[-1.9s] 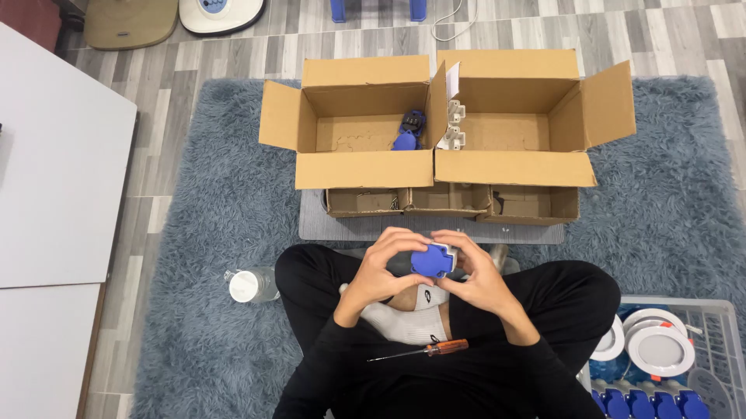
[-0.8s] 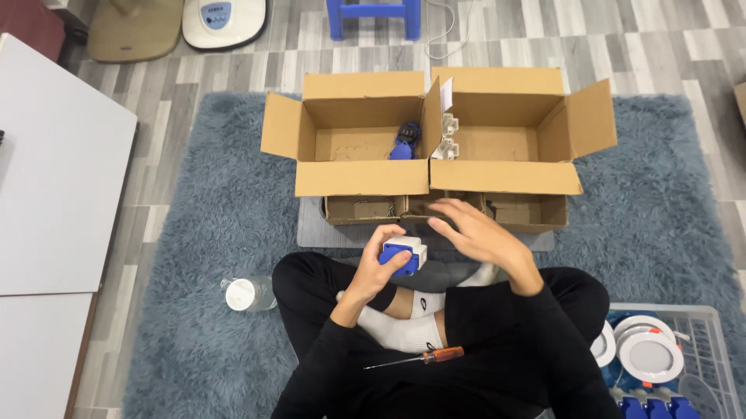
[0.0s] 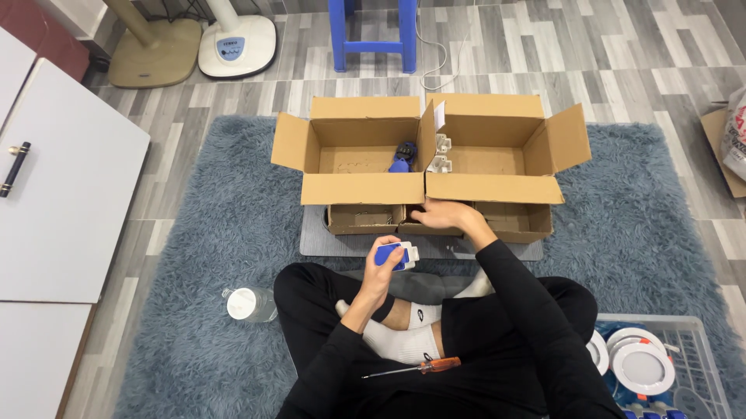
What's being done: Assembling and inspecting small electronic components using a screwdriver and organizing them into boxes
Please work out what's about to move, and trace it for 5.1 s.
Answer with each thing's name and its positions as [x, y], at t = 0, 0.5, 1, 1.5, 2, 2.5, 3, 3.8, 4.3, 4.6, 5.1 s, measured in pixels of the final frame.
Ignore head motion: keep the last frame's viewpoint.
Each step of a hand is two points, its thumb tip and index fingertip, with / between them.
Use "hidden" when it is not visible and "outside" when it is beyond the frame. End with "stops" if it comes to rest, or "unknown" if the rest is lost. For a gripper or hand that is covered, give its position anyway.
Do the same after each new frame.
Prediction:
blue and white electrical socket: [396, 256] [399, 257] [398, 255] [408, 255] [410, 249] [412, 250] [402, 250] [403, 254] [412, 254] [425, 256] [428, 273]
small grey plastic insert: hidden hidden hidden hidden hidden hidden [442, 205] [423, 251] [431, 251] hidden hidden
left hand: [403, 247]/[399, 240] [409, 249]/[402, 241] [406, 245]/[401, 240] [422, 248]/[415, 240] [426, 241]/[417, 235] [425, 241]/[417, 235] [410, 240]/[407, 235] [421, 251]/[413, 241] [435, 265]/[421, 242] [444, 270]/[428, 243] [438, 296]/[439, 270]
right hand: [408, 213]/[421, 215] [426, 224]/[427, 209] [431, 228]/[434, 203] [421, 223]/[434, 200] [434, 214]/[443, 205] [444, 206]/[445, 204] [440, 216]/[435, 201] [427, 258]/[423, 250] [431, 259]/[432, 252] [441, 242]/[435, 256] [431, 254]/[426, 272]

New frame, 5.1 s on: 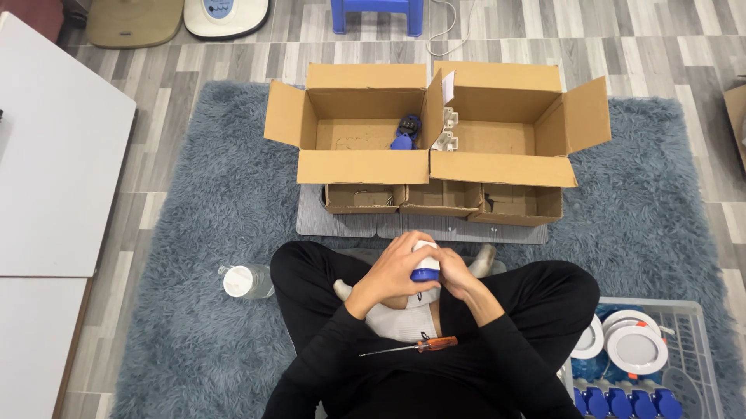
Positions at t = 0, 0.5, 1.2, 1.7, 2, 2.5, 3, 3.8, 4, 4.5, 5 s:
blue and white electrical socket: [425, 263] [407, 237] [412, 231] [412, 228] [413, 229] [413, 219] stops
orange-handled screwdriver: [420, 346] [398, 346] [403, 333] [388, 345] [385, 351] [412, 311] [419, 314] [457, 239] [440, 202] [421, 185] [398, 188]
left hand: [435, 287]/[437, 260] [426, 258]/[410, 221] [423, 247]/[413, 218] [422, 243]/[405, 211] [424, 244]/[404, 212] [410, 248]/[387, 221] [372, 265]/[375, 247] [338, 256]/[330, 247] [331, 249]/[327, 246] [333, 241]/[329, 239] [331, 241]/[327, 239]
right hand: [428, 241]/[422, 260] [401, 351]/[395, 342] [398, 340]/[400, 337] [389, 336]/[382, 338] [394, 372]/[372, 348] [425, 328]/[411, 304] [428, 321]/[425, 298] [487, 242]/[517, 230] [460, 200]/[486, 185] [440, 183]/[466, 164] [404, 190]/[414, 166]

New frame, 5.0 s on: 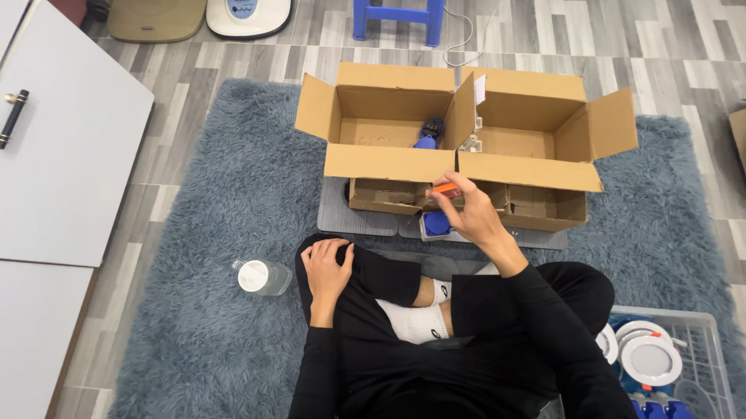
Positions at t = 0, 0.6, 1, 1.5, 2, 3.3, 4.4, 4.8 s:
orange-handled screwdriver: [431, 192] [455, 183] [481, 176] [502, 177] [501, 179] [504, 181] [470, 186] [471, 196]
small metal screw: hidden [397, 195] [402, 182] [406, 180] [403, 183] [463, 211] hidden hidden
left hand: [352, 244]/[348, 243] [374, 212]/[368, 200] [401, 185]/[403, 177] [398, 185]/[398, 181] [396, 185]/[393, 180] [450, 238]/[431, 213] [448, 245]/[435, 221] [448, 246]/[435, 221]
right hand: [433, 195]/[446, 172] [468, 177]/[490, 155] [513, 168]/[539, 150] [543, 169]/[570, 153] [545, 175]/[573, 158] [507, 175]/[539, 137] [461, 182]/[473, 141] [471, 192]/[466, 151]

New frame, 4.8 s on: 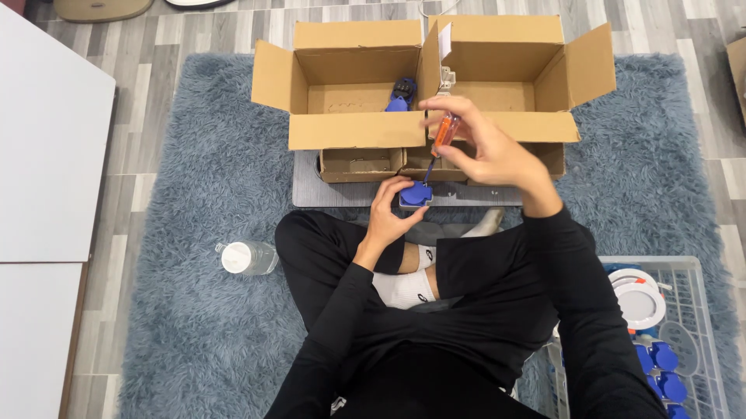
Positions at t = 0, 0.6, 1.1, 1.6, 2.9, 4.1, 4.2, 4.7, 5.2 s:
right hand: [438, 148]/[427, 102] [418, 140]/[428, 97] [433, 147]/[425, 106] [434, 155]/[413, 110] [442, 148]/[423, 107] [413, 149]/[420, 105] [427, 155]/[415, 111] [421, 140]/[430, 106] [428, 147]/[426, 110]

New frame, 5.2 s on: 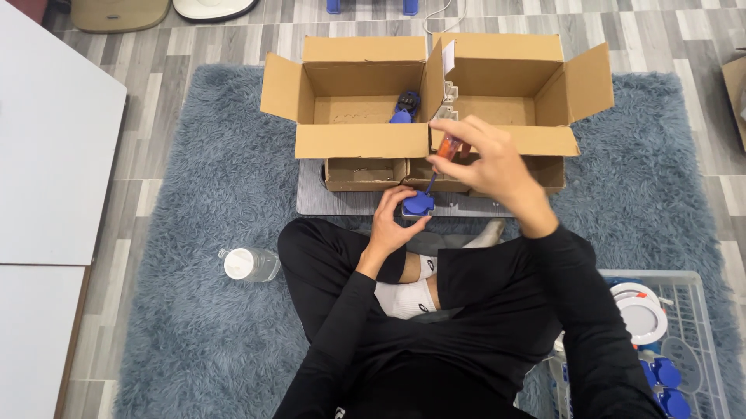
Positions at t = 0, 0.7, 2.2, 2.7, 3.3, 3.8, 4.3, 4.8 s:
orange-handled screwdriver: [441, 163] [442, 162] [445, 162] [416, 158] [430, 146] [450, 136] [449, 137] [416, 160]
left hand: [429, 217]/[415, 192] [429, 217]/[414, 192] [432, 225]/[419, 203] [433, 220]/[411, 199] [407, 193]/[391, 181] [373, 156]/[370, 147] [371, 157]/[368, 149] [357, 165]/[355, 158]
right hand: [432, 158]/[430, 122] [427, 153]/[433, 121] [440, 162]/[442, 118] [423, 157]/[434, 136] [438, 141]/[457, 115] [476, 125]/[500, 106] [481, 125]/[503, 107] [420, 165]/[437, 154]

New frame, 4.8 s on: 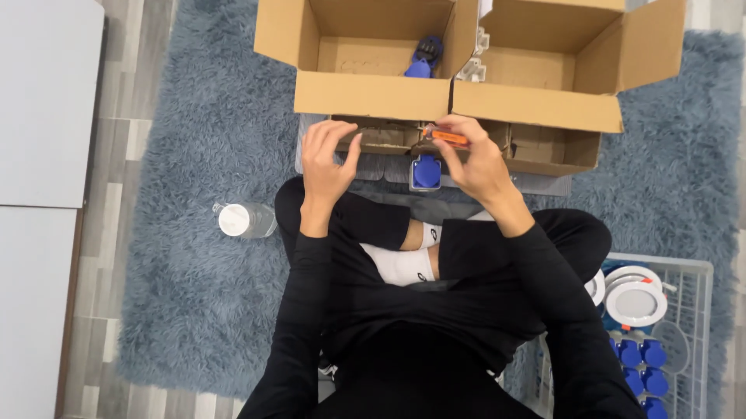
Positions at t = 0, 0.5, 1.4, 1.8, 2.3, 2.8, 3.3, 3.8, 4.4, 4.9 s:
orange-handled screwdriver: [427, 135] [458, 130] [489, 151] [495, 155] [508, 135] [479, 132] [455, 140] stops
small metal screw: hidden [377, 128] [385, 147] [392, 159] [429, 168] hidden hidden hidden hidden hidden
left hand: [359, 134]/[357, 126] [373, 134]/[366, 117] [382, 149]/[388, 140] [393, 159]/[398, 155] [426, 186]/[419, 151] [438, 196]/[423, 165] [434, 198]/[420, 172] stops
right hand: [431, 141]/[452, 130] [476, 131]/[507, 118] [531, 150]/[560, 140] [534, 154]/[567, 132] [537, 120]/[584, 78] [482, 123]/[506, 74] [452, 142]/[458, 92] [471, 145]/[457, 84] [436, 143]/[454, 93] [450, 142]/[450, 98]

